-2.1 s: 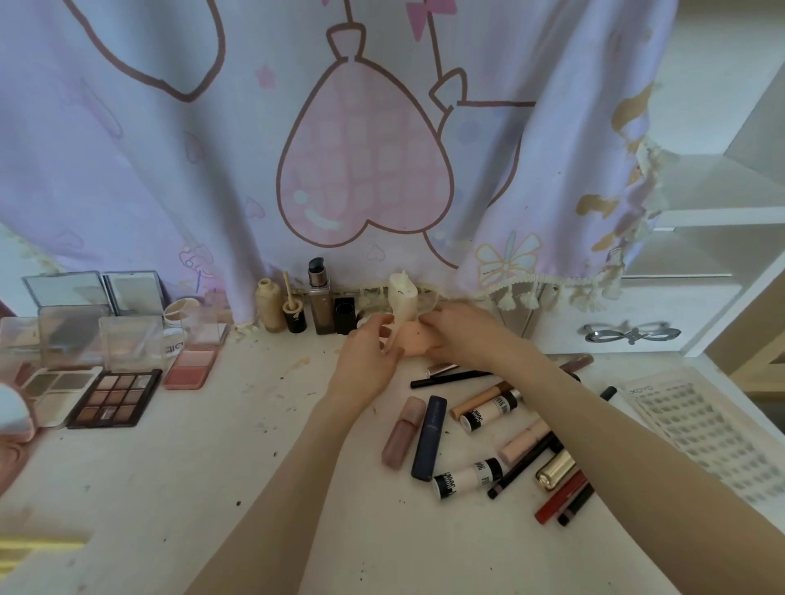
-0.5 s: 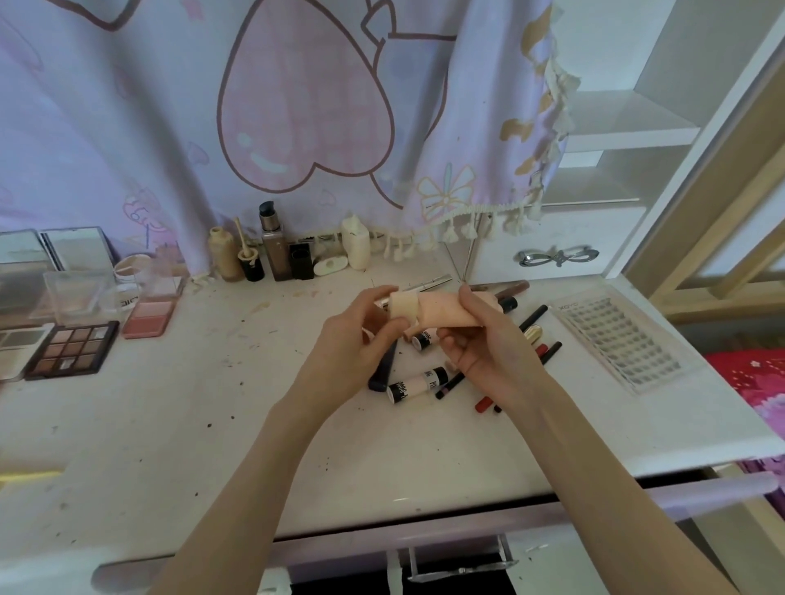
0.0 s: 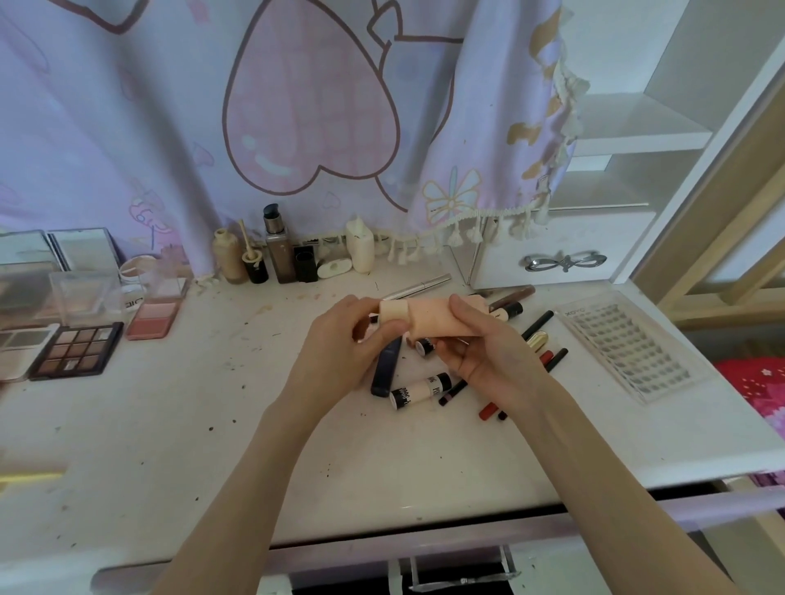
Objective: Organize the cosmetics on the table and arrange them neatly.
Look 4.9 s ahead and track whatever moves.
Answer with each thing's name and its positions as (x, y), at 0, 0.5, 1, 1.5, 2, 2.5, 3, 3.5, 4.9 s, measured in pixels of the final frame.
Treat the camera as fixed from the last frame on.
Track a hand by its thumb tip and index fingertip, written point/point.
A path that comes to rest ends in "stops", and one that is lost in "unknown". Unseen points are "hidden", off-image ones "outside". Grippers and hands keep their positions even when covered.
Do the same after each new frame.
peach cosmetic tube: (444, 317) (440, 290) (412, 267) (409, 257) (396, 255) (403, 254) stops
cream tube cap: (394, 313) (349, 291) (345, 292) (344, 298) (340, 296) (351, 285) (363, 287) (397, 263) (398, 271)
left hand: (400, 319)/(395, 308) (355, 278)/(352, 267) (347, 276)/(337, 268) (347, 285)/(338, 276) (348, 289)/(338, 278) (351, 288)/(342, 280) (362, 293)/(358, 285) (345, 297)/(355, 289) (373, 366)/(351, 349)
right hand: (444, 299)/(441, 304) (443, 278)/(443, 279) (421, 257)/(421, 254) (430, 262)/(429, 273) (396, 274)/(397, 254) (381, 291)/(376, 277) (372, 289)/(371, 282) (398, 269)/(383, 253) (375, 328)/(363, 316)

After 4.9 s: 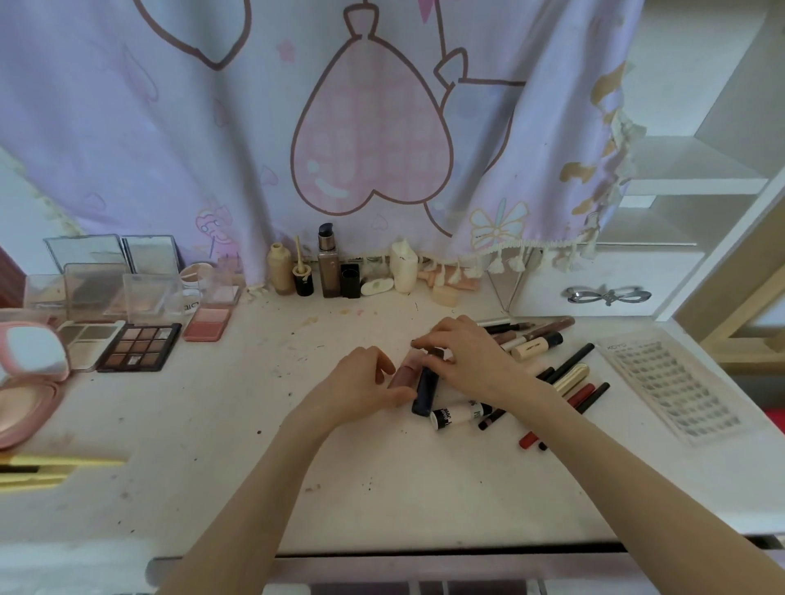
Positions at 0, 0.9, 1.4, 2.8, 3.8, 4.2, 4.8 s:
dusty pink lip gloss bottle: (402, 379) (382, 293) (369, 312) (375, 321) (383, 315) stops
pink lip gloss applicator cap: (416, 358) (401, 288) (392, 311) (404, 313) (415, 302) (416, 304) (424, 300)
left hand: (415, 385)/(392, 366) (376, 274)/(380, 291) (354, 280)/(360, 304) (363, 288)/(371, 315) (392, 312)/(387, 305) (374, 300)/(384, 306) (391, 315)/(396, 308)
right hand: (418, 348)/(406, 336) (404, 268)/(381, 290) (394, 283)/(385, 313) (398, 319)/(393, 303) (406, 304)/(406, 279) (413, 287)/(405, 303) (429, 281)/(415, 288)

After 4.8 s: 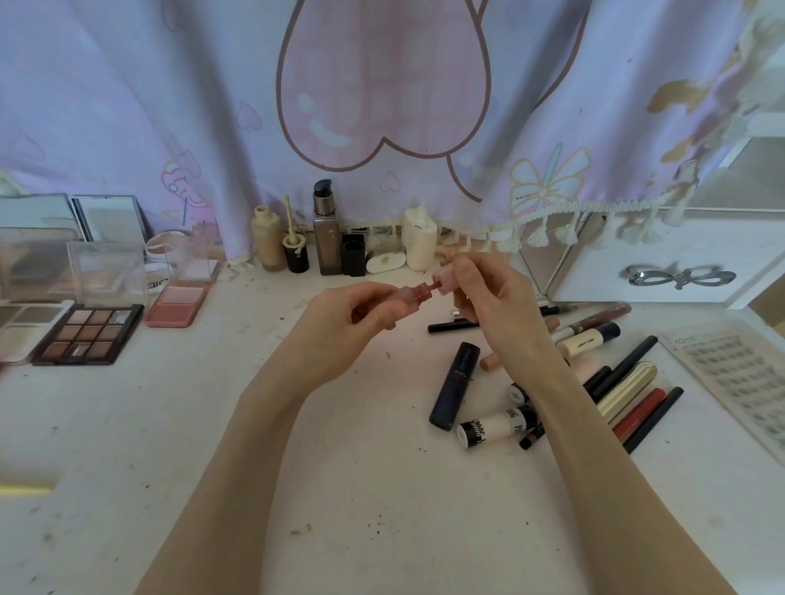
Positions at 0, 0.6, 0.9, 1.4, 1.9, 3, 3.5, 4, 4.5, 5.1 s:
dusty pink lip gloss bottle: (400, 302) (393, 295) (390, 293) (389, 296) (390, 294) (308, 250) (248, 276) (248, 279) (247, 277) (241, 274)
pink lip gloss applicator cap: (448, 278) (464, 263) (460, 266) (466, 261) (470, 258) (407, 267) (291, 269) (265, 284) stops
left hand: (407, 297)/(412, 289) (402, 296)/(406, 284) (400, 295)/(402, 279) (403, 295)/(402, 272) (404, 293)/(400, 273) (318, 250)/(314, 260) (231, 278)/(247, 280) (227, 283)/(243, 271) (225, 276)/(235, 255) (405, 325)/(404, 315)
right hand: (457, 254)/(437, 262) (474, 244)/(459, 241) (458, 250)/(450, 244) (466, 249)/(455, 235) (470, 243)/(461, 233) (399, 264)/(400, 260) (277, 263)/(291, 269) (256, 270)/(264, 279) (250, 268)/(270, 283) (447, 301)/(426, 300)

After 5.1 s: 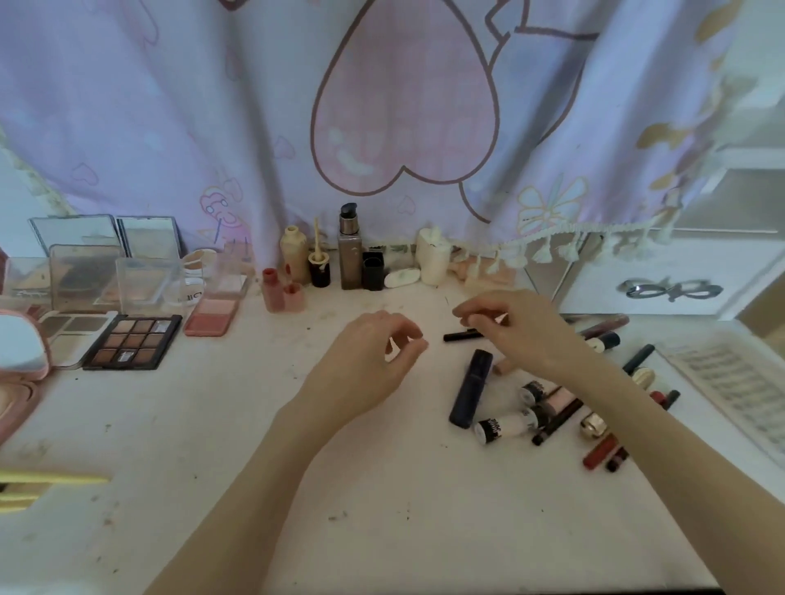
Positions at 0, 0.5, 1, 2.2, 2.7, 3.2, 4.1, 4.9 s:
navy lipstick tube: (466, 402) (457, 383) (457, 347) (342, 331) (336, 275) (338, 280) (329, 282) (335, 286)
navy lipstick cap: (480, 364) (486, 361) (495, 364) (446, 332) (396, 303) (360, 290) (348, 289) (352, 290)
left hand: (429, 333)/(427, 325) (460, 378)/(459, 359) (451, 346)/(462, 320) (348, 340)/(342, 318) (342, 279)/(333, 273) (343, 285)/(337, 287) (319, 289)/(330, 298) (497, 363)/(491, 346)
right hand: (466, 312)/(445, 311) (472, 372)/(455, 353) (453, 364)/(452, 363) (427, 336)/(418, 318) (384, 296)/(383, 276) (358, 293)/(354, 275) (348, 292)/(345, 275) (528, 330)/(509, 324)

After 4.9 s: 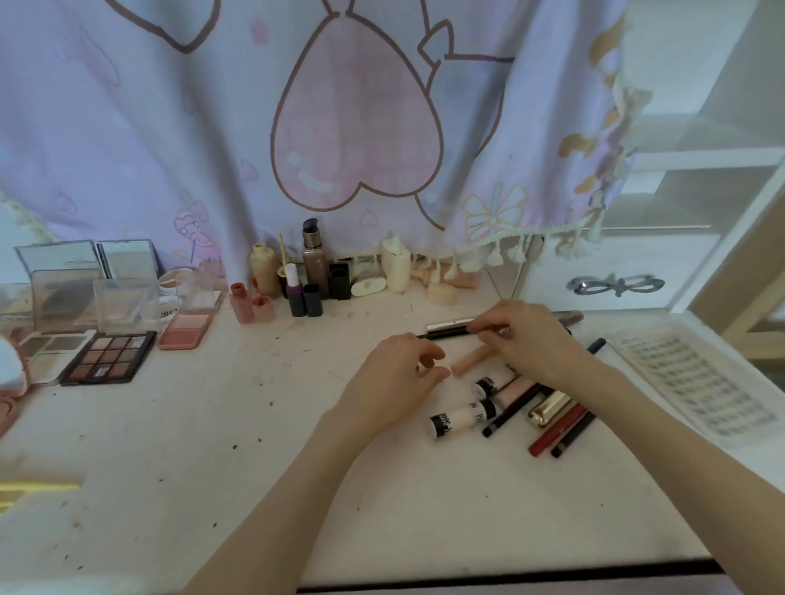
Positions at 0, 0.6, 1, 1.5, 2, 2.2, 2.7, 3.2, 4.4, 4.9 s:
slim peach lip gloss tube: (472, 359) (461, 329) (438, 313) (406, 298) (411, 321) (400, 328) (402, 333) (402, 325) stops
brown-capped lip gloss wand: hidden (501, 320) (476, 302) (436, 288) (439, 312) (437, 316) (447, 322) (449, 308) (487, 285) (483, 287)
left hand: (448, 360)/(446, 345) (445, 324)/(447, 320) (439, 315)/(427, 305) (388, 286)/(391, 321) (405, 310)/(395, 335) (417, 330)/(400, 315) (422, 339)/(402, 324) (412, 328)/(400, 322) (408, 321)/(404, 325) (413, 323)/(407, 328)
right hand: (478, 328)/(463, 324) (484, 328)/(474, 311) (470, 282)/(458, 305) (446, 269)/(434, 281) (447, 296)/(436, 303) (439, 300)/(434, 307) (443, 298)/(450, 306) (446, 299)/(443, 311) (500, 263)/(481, 288) (492, 265)/(475, 289)

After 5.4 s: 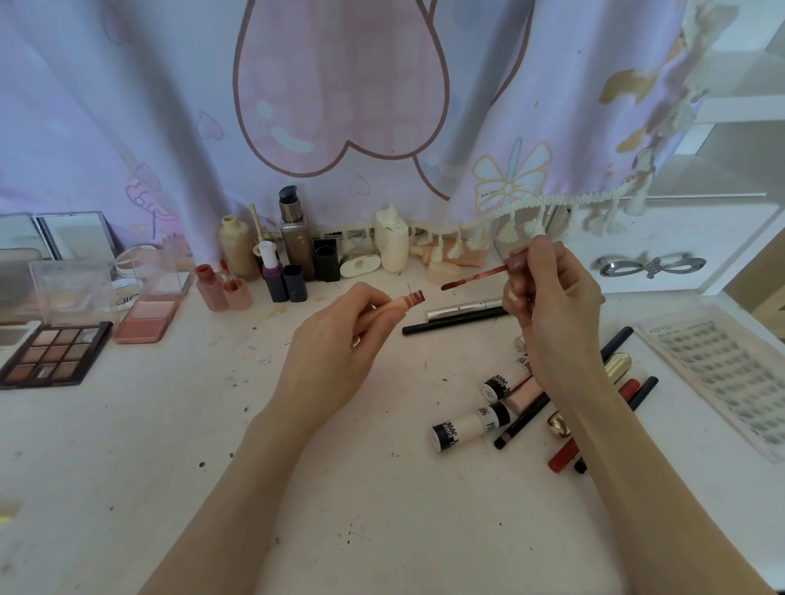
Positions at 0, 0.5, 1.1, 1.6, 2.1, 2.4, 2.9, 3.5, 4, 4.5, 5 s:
slim peach lip gloss tube: (392, 309) (400, 313) (391, 311) (387, 310) (363, 277) (323, 279) (319, 275) (324, 269) stops
brown-capped lip gloss wand: (515, 264) (495, 272) (497, 269) (491, 272) (479, 260) (439, 262) (371, 266) (345, 273) stops
left hand: (401, 309)/(393, 312) (408, 316)/(407, 318) (405, 310)/(398, 310) (401, 307)/(392, 308) (361, 280)/(367, 280) (324, 278)/(332, 281) (316, 271)/(326, 276) (322, 262)/(328, 256) (324, 266)/(333, 257) (327, 271)/(331, 259) (327, 261)/(320, 254)
right hand: (534, 236)/(511, 265) (508, 246)/(488, 275) (513, 245)/(490, 269) (506, 247)/(485, 270) (479, 268)/(470, 257) (445, 270)/(430, 256) (369, 267)/(362, 267) (347, 273)/(338, 268) (345, 281)/(337, 274) (344, 281)/(338, 276) (359, 276)/(362, 266)

